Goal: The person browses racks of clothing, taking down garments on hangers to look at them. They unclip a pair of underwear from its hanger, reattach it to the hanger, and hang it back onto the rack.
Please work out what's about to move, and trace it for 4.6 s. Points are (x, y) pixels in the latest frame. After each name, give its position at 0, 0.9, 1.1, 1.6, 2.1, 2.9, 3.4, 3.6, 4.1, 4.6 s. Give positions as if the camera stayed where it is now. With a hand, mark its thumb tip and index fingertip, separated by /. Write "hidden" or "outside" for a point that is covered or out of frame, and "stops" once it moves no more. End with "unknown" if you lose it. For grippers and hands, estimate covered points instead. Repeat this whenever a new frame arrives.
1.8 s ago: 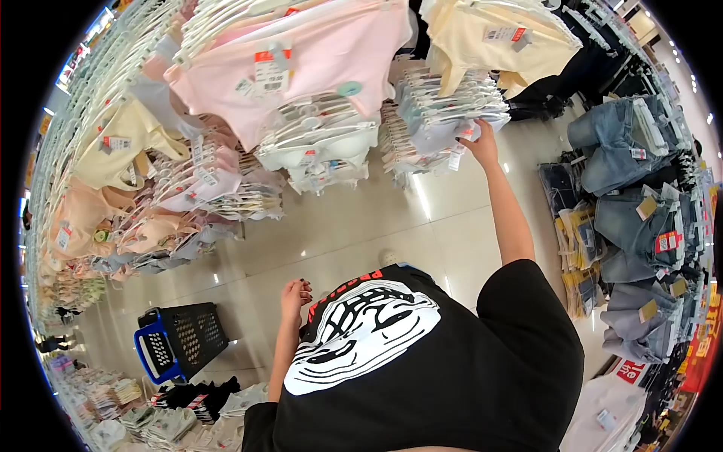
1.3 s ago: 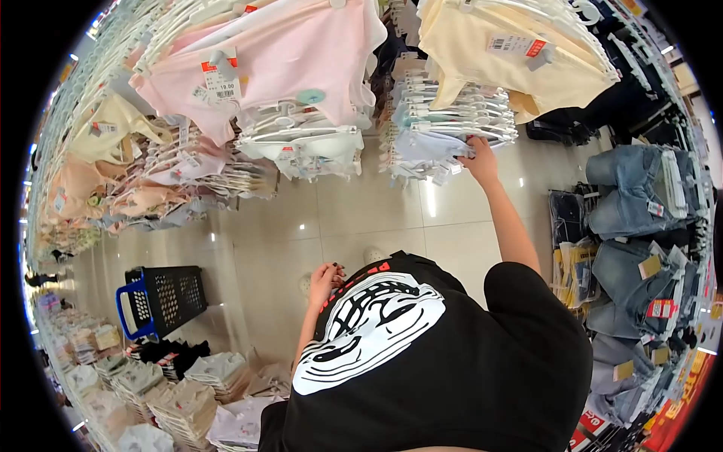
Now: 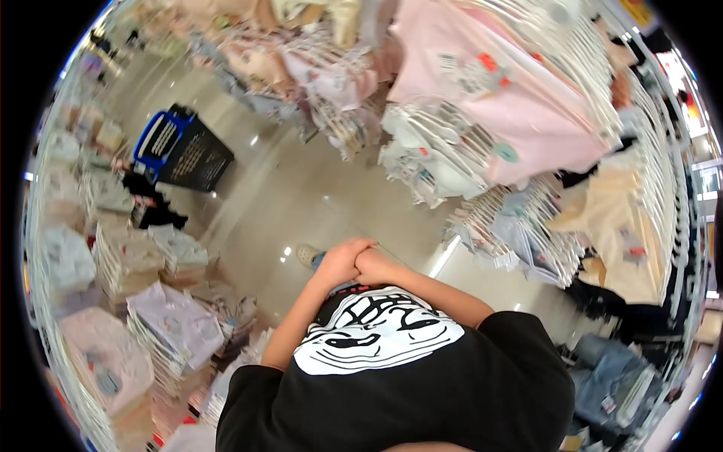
black shopping basket with blue handle: (186, 150) (186, 150) (186, 150) (186, 150) (186, 150) (186, 150) (184, 149) (184, 151) (171, 144) (155, 143)
left hand: (359, 265)/(373, 247) (206, 209)/(185, 185) (193, 197)/(163, 180) (166, 136)/(150, 118) (149, 107)/(137, 93) (128, 111)/(128, 102) (139, 131)/(144, 128) (139, 130)/(143, 127) (134, 110)/(137, 107) (129, 101)/(130, 101)
right hand: (355, 278)/(354, 273) (222, 231)/(222, 228) (208, 221)/(209, 218) (178, 153)/(178, 156) (160, 124)/(159, 124) (134, 122)/(134, 122) (144, 104)/(143, 106) (141, 103)/(140, 105) (152, 77)/(152, 78) (179, 34)/(184, 26)

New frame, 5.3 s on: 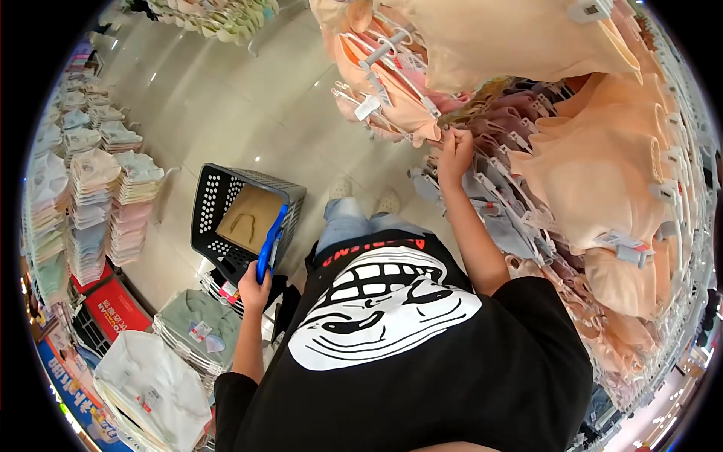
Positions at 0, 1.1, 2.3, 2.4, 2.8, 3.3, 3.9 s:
black shopping basket with blue handle: (246, 220) (230, 217) (230, 220) (231, 220) (234, 219) stops
left hand: (267, 270)/(261, 264) (251, 243)/(244, 231) (238, 240)/(234, 238) stops
right hand: (449, 131)/(448, 132) (441, 148)/(439, 151) (361, 71)/(368, 53) (359, 68)/(364, 52) (386, 47)/(390, 30) (398, 34)/(404, 18) (379, 50)/(376, 40)

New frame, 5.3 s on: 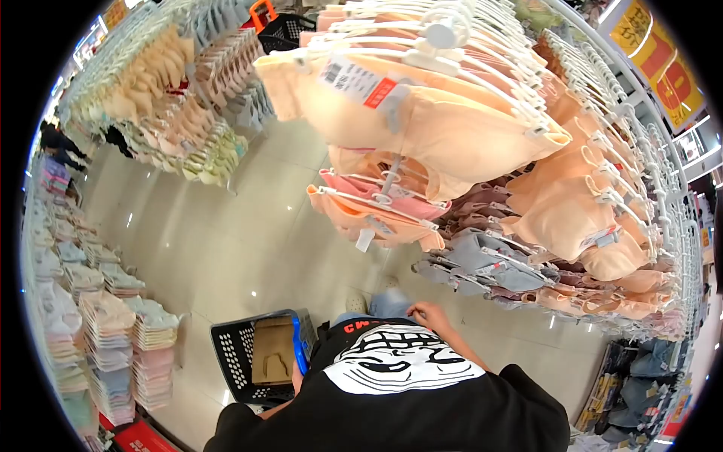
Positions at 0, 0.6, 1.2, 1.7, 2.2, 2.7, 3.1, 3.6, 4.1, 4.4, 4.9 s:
black shopping basket with blue handle: (261, 355) (275, 353) (288, 366) (301, 369) (329, 366) (338, 361) (344, 358) (349, 361) (331, 360) (322, 357) (330, 361)
left hand: (307, 362)/(303, 357) (312, 357)/(307, 352) (314, 355)/(311, 351) (312, 351)/(305, 350) (321, 346)/(308, 350) (341, 347)/(323, 346) (373, 357)/(358, 357) (406, 357)/(394, 359) (402, 358)/(391, 359) (401, 360)/(391, 356) (402, 362)/(397, 359)
right hand: (415, 312)/(410, 312) (421, 274)/(416, 274) (412, 362)/(407, 362) (455, 370)/(450, 367) (528, 342)/(526, 338) (554, 300)/(565, 286) (544, 291)/(553, 278) (539, 288)/(543, 277) (532, 297)/(537, 295) (484, 349)/(482, 348) (490, 378)/(488, 379)

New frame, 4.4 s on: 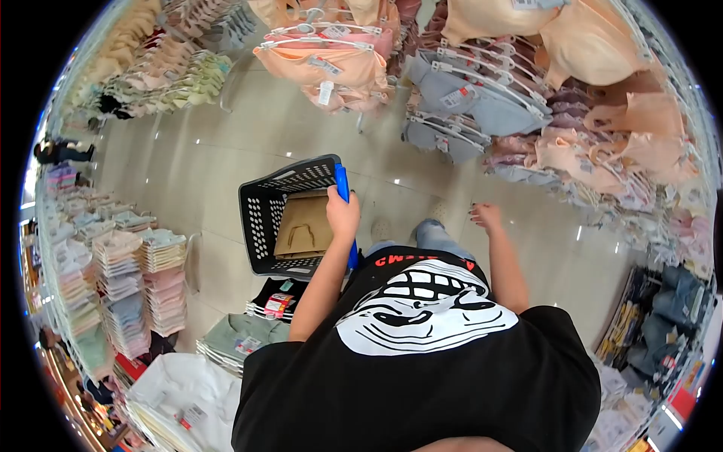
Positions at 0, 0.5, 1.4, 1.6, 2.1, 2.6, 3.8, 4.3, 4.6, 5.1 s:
black shopping basket with blue handle: (293, 219) (298, 220) (373, 229) (377, 227) (413, 241) stops
left hand: (351, 192)/(340, 188) (355, 196)/(349, 193) (411, 209)/(402, 218) (413, 209)/(396, 201) (566, 217)/(569, 214) (607, 227)/(606, 225) (626, 338)/(625, 338) (650, 389)/(650, 392) (653, 404)/(652, 406) (642, 391)/(641, 392)
right hand: (474, 206)/(472, 206) (486, 246)/(484, 248) (543, 316)/(541, 314) (544, 314)/(541, 313) (545, 323)/(542, 321) (584, 316)/(582, 312) (616, 392)/(615, 391) (640, 412)/(638, 417) (645, 411)/(644, 416) (631, 398)/(629, 400)

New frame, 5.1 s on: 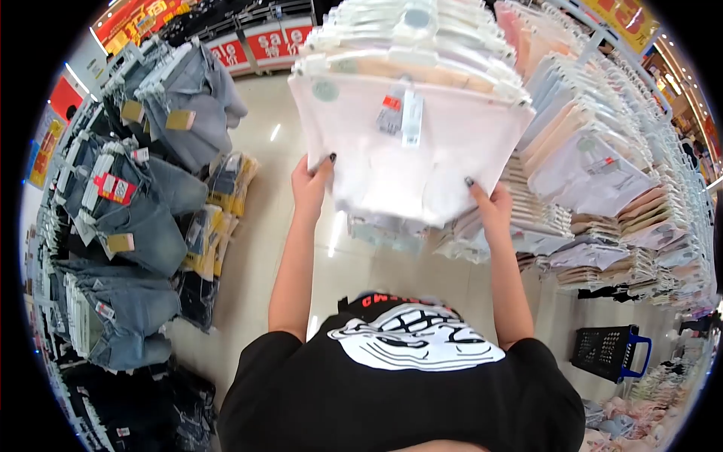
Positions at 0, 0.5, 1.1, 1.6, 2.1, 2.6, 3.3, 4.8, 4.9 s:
lavender underwear on a white hanger: (393, 209) (394, 212) (393, 229) (392, 240) (396, 239) (396, 240) (400, 229) stops
left hand: (328, 159)/(328, 156) (347, 199)/(340, 187) (354, 228)/(352, 221) (335, 244)/(338, 244) (349, 250)/(350, 249) (339, 256)/(342, 259) (344, 257)/(349, 258) (388, 260)/(394, 253) (393, 274)/(398, 266)
right hand: (473, 187)/(473, 180) (443, 214)/(443, 208) (434, 247)/(434, 244) (451, 245)/(447, 246) (430, 260)/(436, 255) (451, 254)/(447, 257) (460, 243)/(446, 247) (442, 238)/(418, 239) (444, 243)/(419, 243)

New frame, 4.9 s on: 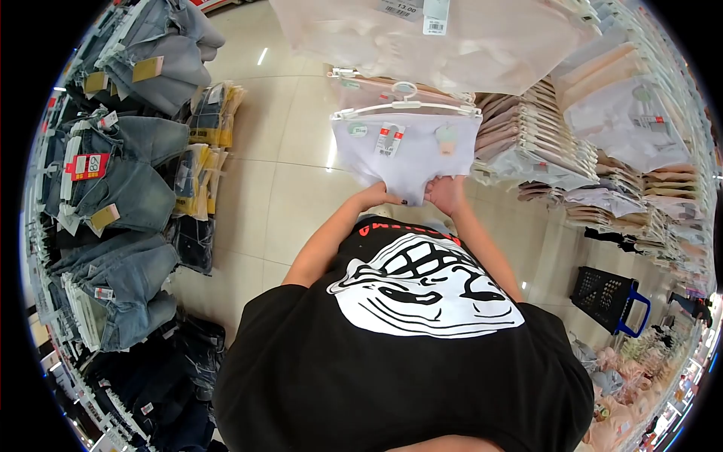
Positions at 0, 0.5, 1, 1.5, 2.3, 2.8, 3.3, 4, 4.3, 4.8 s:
lavender underwear on a white hanger: (406, 149) (400, 156) (409, 157) (407, 157) (369, 150) (372, 163) (382, 155) (384, 153) (385, 145) (396, 122)
left hand: (400, 200)/(405, 190) (385, 172)/(396, 185) (382, 190)/(383, 204) (343, 176)/(349, 178) (343, 181)/(361, 183) (321, 185)/(343, 189) (354, 202)/(357, 195) (347, 193)/(352, 191) (348, 187)/(350, 188) (363, 174)/(364, 175)
right hand: (459, 166)/(430, 165) (410, 194)/(414, 197) (432, 184)/(422, 186) (437, 190)/(422, 193) (438, 156)/(455, 137) (422, 171)/(421, 166) (434, 174)/(426, 170) (445, 180)/(431, 180) (444, 190)/(438, 185) (460, 244)/(459, 245)

